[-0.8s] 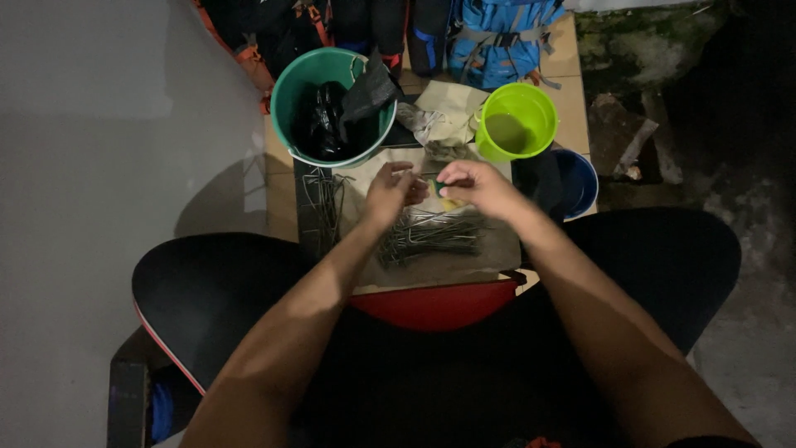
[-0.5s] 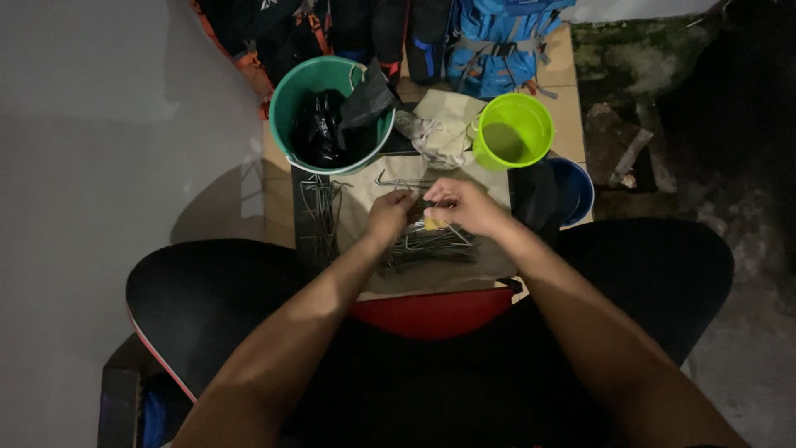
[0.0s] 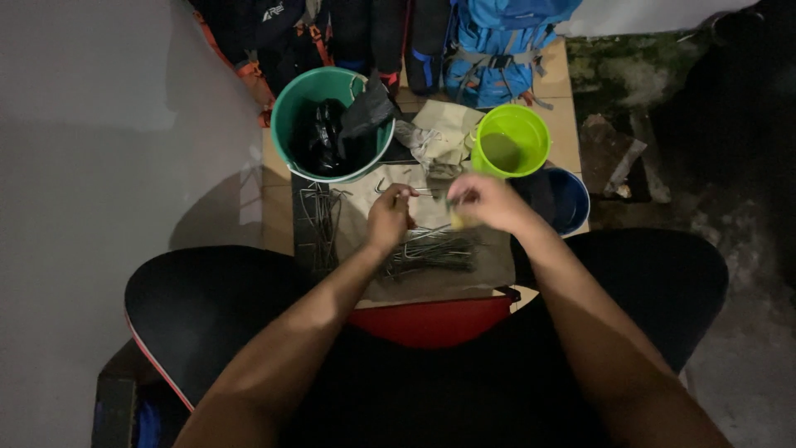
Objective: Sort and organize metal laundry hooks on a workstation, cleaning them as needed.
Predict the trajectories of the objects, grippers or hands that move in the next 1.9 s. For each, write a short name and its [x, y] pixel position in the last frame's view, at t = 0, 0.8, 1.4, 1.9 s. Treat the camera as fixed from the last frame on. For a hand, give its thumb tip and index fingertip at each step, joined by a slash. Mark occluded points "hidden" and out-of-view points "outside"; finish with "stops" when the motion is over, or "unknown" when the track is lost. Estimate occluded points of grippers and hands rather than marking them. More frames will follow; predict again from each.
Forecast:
yellow and green sponge: [458, 212] [454, 183] [435, 195] [455, 178]
left hand: [403, 193]/[416, 195] [432, 205]/[434, 203] [421, 202]/[424, 202] [421, 200]/[423, 206]
right hand: [454, 212]/[448, 192] [453, 176]/[451, 185] [442, 189]/[432, 181] [468, 175]/[459, 171]

